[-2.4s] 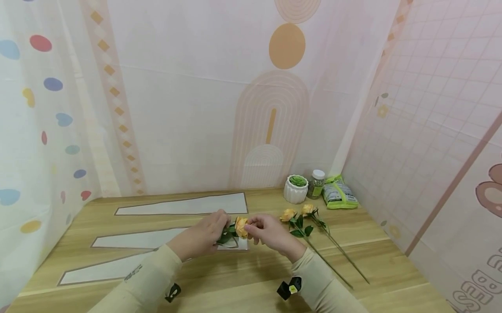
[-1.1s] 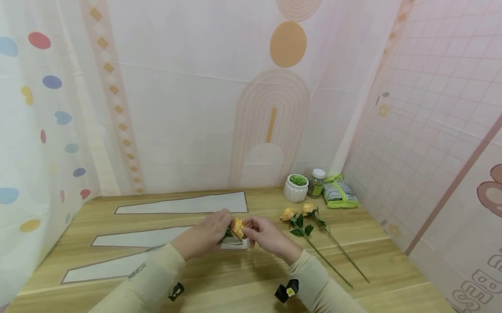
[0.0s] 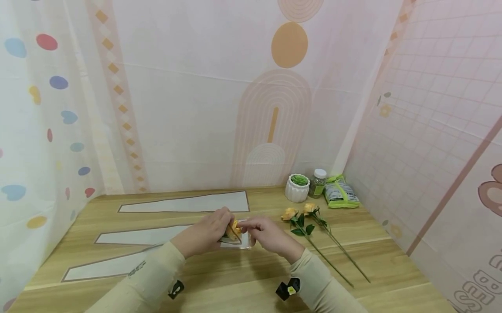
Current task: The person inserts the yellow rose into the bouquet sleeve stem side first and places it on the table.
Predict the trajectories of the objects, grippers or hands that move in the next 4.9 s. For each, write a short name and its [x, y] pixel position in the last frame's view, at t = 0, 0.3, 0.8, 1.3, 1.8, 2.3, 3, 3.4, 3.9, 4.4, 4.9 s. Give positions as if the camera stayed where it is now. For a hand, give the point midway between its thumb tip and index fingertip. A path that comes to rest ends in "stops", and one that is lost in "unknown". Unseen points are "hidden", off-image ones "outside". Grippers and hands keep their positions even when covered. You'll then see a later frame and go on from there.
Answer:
yellow rose: [234, 230] [233, 230] [231, 230] [229, 233] [227, 235] [226, 235] [225, 236] [214, 236] [212, 254] [216, 264] [218, 264]
clear tapered bouquet sleeve: [146, 255] [147, 254] [145, 256] [145, 257] [145, 258] [148, 257] [152, 258] [167, 251] [176, 261] [183, 266] [181, 265]
left hand: [218, 231] [217, 232] [218, 233] [218, 237] [220, 234] [224, 235] [222, 230] [195, 234] [189, 250] [180, 264] [157, 271]
right hand: [232, 226] [230, 225] [230, 225] [229, 226] [219, 224] [215, 226] [226, 220] [232, 217] [231, 228] [236, 244] [240, 255]

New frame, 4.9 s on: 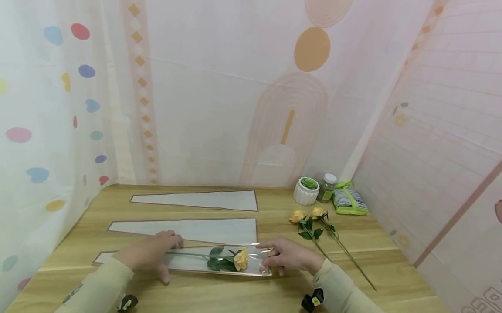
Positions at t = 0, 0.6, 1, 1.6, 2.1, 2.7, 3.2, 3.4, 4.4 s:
clear tapered bouquet sleeve: [189, 230] [189, 230] [188, 229] [188, 230] [193, 223] [197, 216] [205, 209] [208, 206] [198, 208]
left hand: [167, 263] [159, 266] [159, 266] [158, 266] [157, 266] [156, 267] [156, 267] [162, 257] [216, 206]
right hand: [248, 253] [251, 236] [240, 225] [236, 227] [237, 220] [242, 212] [247, 205] [251, 198] [243, 193]

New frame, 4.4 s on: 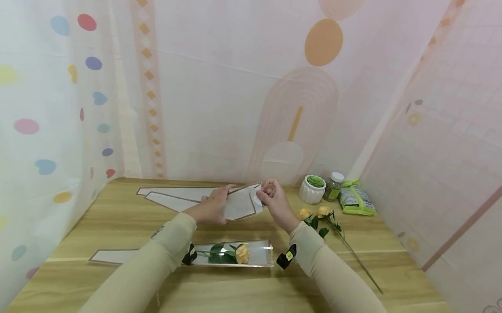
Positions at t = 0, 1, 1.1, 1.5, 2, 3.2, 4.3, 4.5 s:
clear tapered bouquet sleeve: [202, 204] [205, 200] [210, 199] [216, 201] [209, 203] [206, 205] [201, 205] [200, 205]
left hand: [220, 202] [215, 199] [211, 198] [204, 199] [217, 200] [223, 201] stops
right hand: [249, 190] [240, 204] [242, 205] [240, 202] [237, 202] [246, 197] [328, 209] [316, 201]

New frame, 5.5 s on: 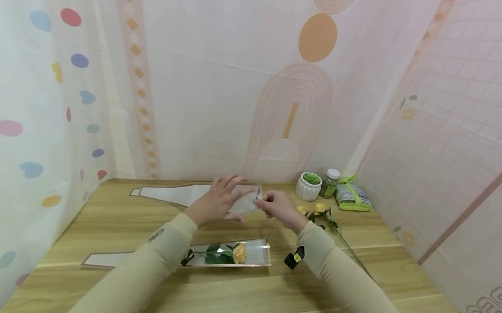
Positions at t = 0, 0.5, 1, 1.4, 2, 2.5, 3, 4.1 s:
clear tapered bouquet sleeve: [199, 197] [192, 215] [194, 204] [181, 220] [188, 232] [185, 219] [183, 225] [169, 223]
right hand: [246, 204] [241, 200] [240, 198] [232, 202] [229, 211] [227, 206] [228, 204] [292, 190]

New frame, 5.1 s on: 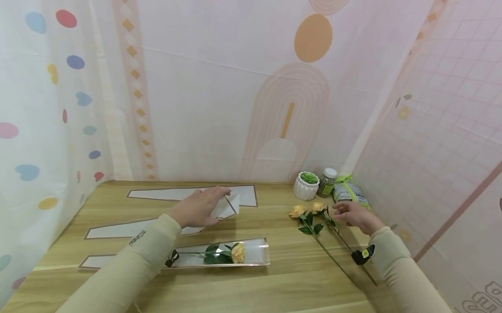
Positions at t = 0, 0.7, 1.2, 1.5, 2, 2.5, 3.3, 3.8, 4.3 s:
yellow rose: [336, 230] [336, 230] [337, 229] [338, 229] [340, 227] [341, 223] [342, 217] [347, 212] [349, 207]

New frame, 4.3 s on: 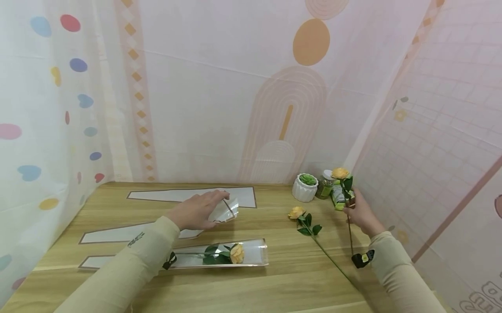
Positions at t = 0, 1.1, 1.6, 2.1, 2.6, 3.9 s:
yellow rose: [347, 208] [349, 199] [345, 194] [341, 191] [338, 187] [324, 185]
right hand: [333, 195] [341, 186] [336, 183] [331, 179] [328, 178] [313, 172]

